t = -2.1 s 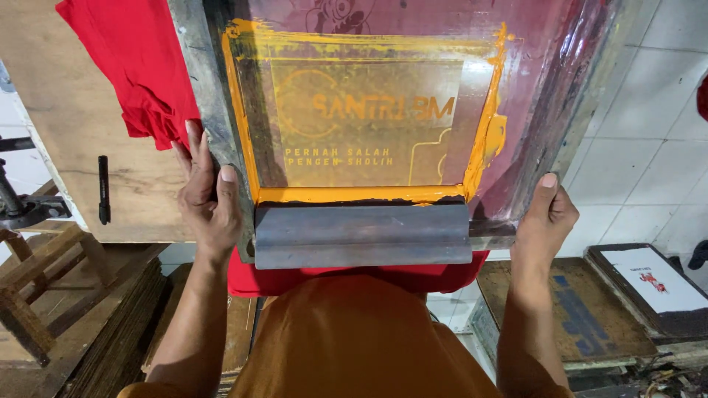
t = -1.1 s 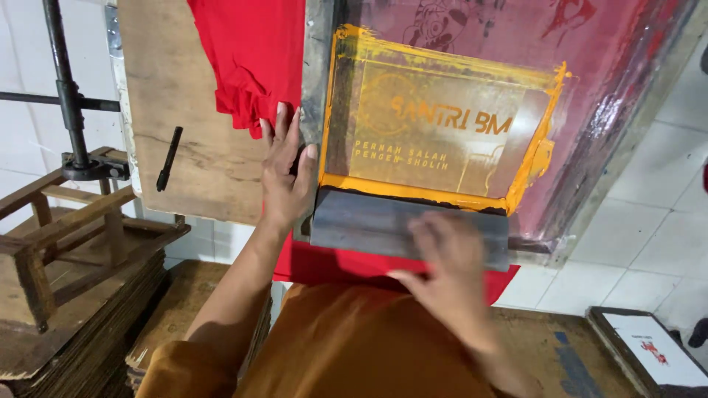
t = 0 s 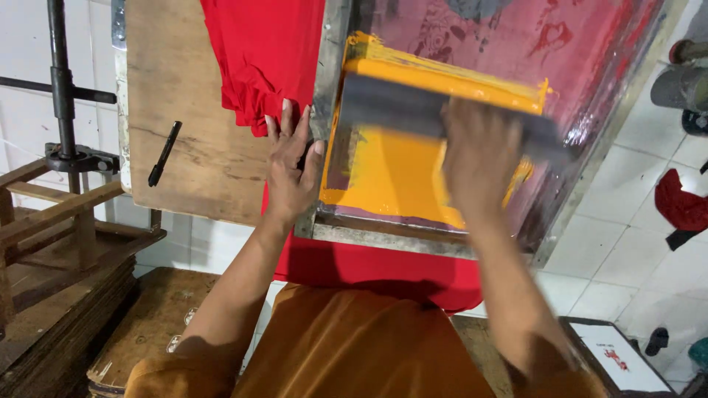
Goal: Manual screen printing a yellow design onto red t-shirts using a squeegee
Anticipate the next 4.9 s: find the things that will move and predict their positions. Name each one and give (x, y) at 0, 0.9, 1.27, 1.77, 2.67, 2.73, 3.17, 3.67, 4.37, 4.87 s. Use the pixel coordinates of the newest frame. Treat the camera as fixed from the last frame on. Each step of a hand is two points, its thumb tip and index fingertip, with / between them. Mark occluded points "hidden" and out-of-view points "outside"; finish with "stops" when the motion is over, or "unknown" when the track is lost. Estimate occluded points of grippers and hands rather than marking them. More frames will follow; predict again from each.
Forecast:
screen printing frame with yellow stencil: (478, 77) (479, 76) (472, 82) (476, 83) (619, 360) (620, 380) outside outside (501, 98) (483, 74)
dark gray squeegee: (454, 118) (477, 89) (424, 212) (416, 226) outside outside outside outside (417, 251) (414, 224)
left hand: (320, 141)/(308, 107) (320, 142)/(311, 108) (319, 141)/(310, 108) (323, 143)/(313, 109) (451, 311)/(460, 272) (456, 326)/(467, 286) outside outside/(566, 375) (329, 167)/(317, 130) (329, 138)/(313, 98)
right hand: (455, 119)/(453, 113) (472, 113)/(459, 92) (423, 216)/(414, 202) (556, 205)/(548, 217) unknown

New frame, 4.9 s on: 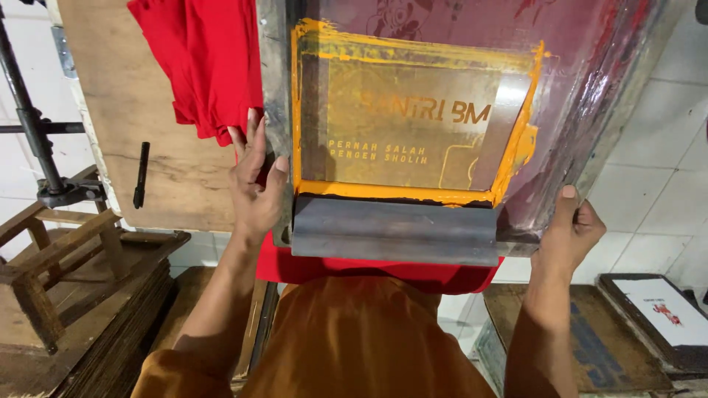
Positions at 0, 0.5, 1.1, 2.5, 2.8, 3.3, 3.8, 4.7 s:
screen printing frame with yellow stencil: (448, 61) (445, 62) (444, 60) (448, 60) (441, 57) (440, 66) (430, 71) (429, 54)
dark gray squeegee: (395, 230) (394, 231) (394, 231) (394, 231) (394, 231) (391, 230) (409, 224) (428, 75)
left hand: (284, 159)/(262, 118) (281, 156)/(263, 119) (281, 151)/(263, 116) (280, 154)/(261, 119) (277, 155)/(259, 118) (276, 156)/(256, 122) (279, 157)/(257, 125) (269, 156)/(254, 120)
right hand: (570, 190)/(581, 230) (570, 186)/(577, 226) (569, 186)/(579, 226) (571, 185)/(580, 223) (570, 187)/(573, 224) (382, 263)/(381, 239) (408, 239)/(393, 215) (449, 87)/(412, 62)

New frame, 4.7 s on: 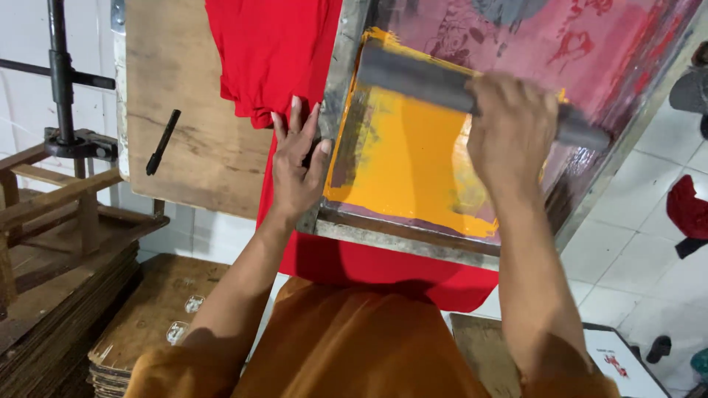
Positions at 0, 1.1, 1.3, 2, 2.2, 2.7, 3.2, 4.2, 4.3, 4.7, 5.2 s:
screen printing frame with yellow stencil: (489, 80) (487, 89) (489, 87) (607, 203) (675, 350) outside outside (492, 74) stops
dark gray squeegee: (482, 97) (413, 235) (414, 239) (463, 340) outside outside outside (418, 219) stops
left hand: (324, 142)/(317, 108) (325, 142)/(318, 110) (325, 146)/(317, 110) (399, 261)/(395, 221) (459, 325)/(458, 284) outside/(588, 382) (556, 386)/(586, 351) (343, 128)/(330, 91) stops
right hand: (496, 111)/(470, 84) (402, 263)/(408, 232) (565, 216)/(584, 229) (632, 342)/(612, 332) unknown

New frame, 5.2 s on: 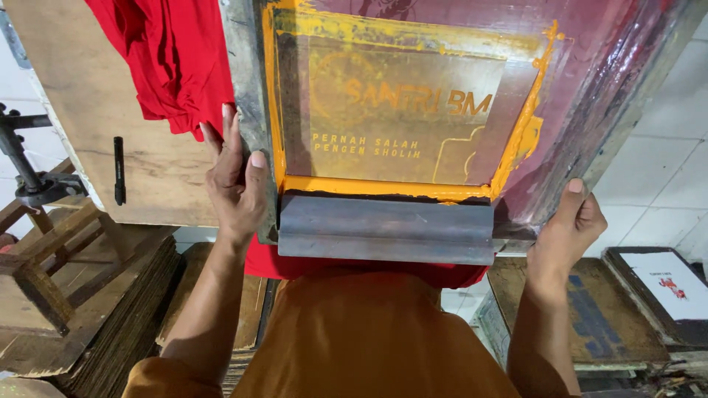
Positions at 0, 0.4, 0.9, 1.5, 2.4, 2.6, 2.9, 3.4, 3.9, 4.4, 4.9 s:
screen printing frame with yellow stencil: (440, 46) (444, 51) (441, 49) (444, 47) (436, 49) (434, 50) (428, 55) (428, 56) (427, 55) (422, 50) (429, 51)
dark gray squeegee: (385, 229) (385, 229) (385, 229) (385, 229) (385, 229) (385, 228) (401, 212) (422, 154) (415, 154) (403, 197) (407, 173)
right hand: (579, 184)/(578, 223) (579, 182)/(577, 223) (578, 186)/(558, 214) (576, 186)/(571, 225) (558, 190)/(591, 188) (405, 259)/(426, 218) (387, 237)/(378, 216) (412, 178)/(402, 157) (408, 164)/(392, 140) (397, 210)/(381, 190) (395, 186)/(383, 170)

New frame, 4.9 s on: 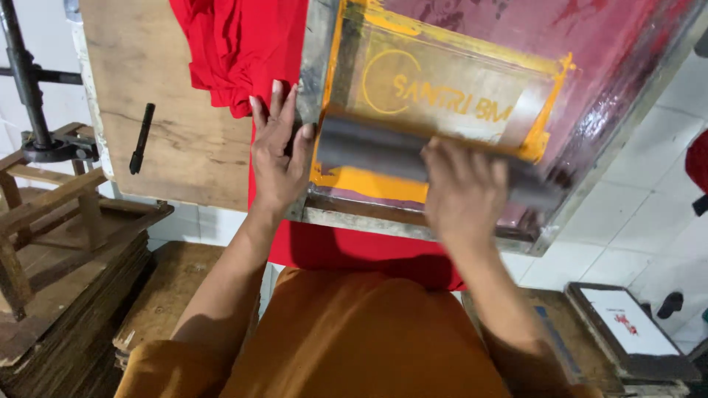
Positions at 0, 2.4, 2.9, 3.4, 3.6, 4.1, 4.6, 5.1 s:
screen printing frame with yellow stencil: (481, 53) outside outside (646, 206) (553, 96) (501, 53) stops
dark gray squeegee: (438, 164) outside outside (470, 322) (445, 254) (429, 214) stops
left hand: (309, 127)/(296, 91) outside/(588, 388) outside/(559, 382) (416, 235)/(416, 191) (350, 164)/(343, 123) (331, 129)/(316, 89) stops

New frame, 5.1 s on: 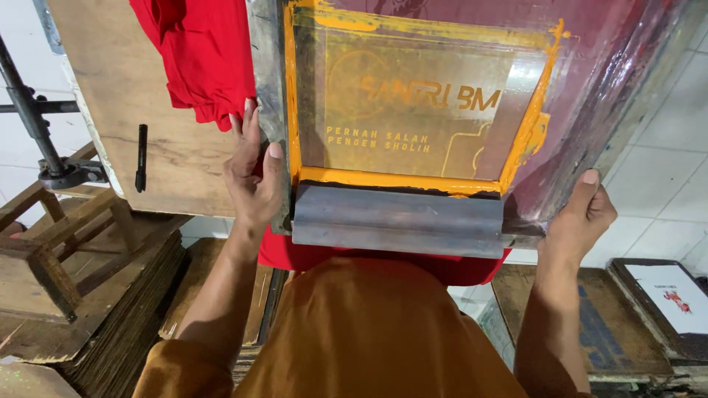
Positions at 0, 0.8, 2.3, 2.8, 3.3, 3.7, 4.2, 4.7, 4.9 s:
screen printing frame with yellow stencil: (454, 44) (452, 45) (455, 41) (442, 53) (440, 52) (443, 43) stops
dark gray squeegee: (398, 221) (398, 221) (398, 221) (402, 215) (415, 188) (427, 86) (427, 97) (443, 62) (421, 131)
right hand: (593, 175)/(585, 213) (591, 174)/(585, 211) (588, 176)/(591, 213) (394, 240)/(387, 209) (402, 197)/(400, 180) (419, 90)/(412, 80) (413, 104)/(399, 90) (454, 91)/(423, 54) (414, 141)/(398, 127)

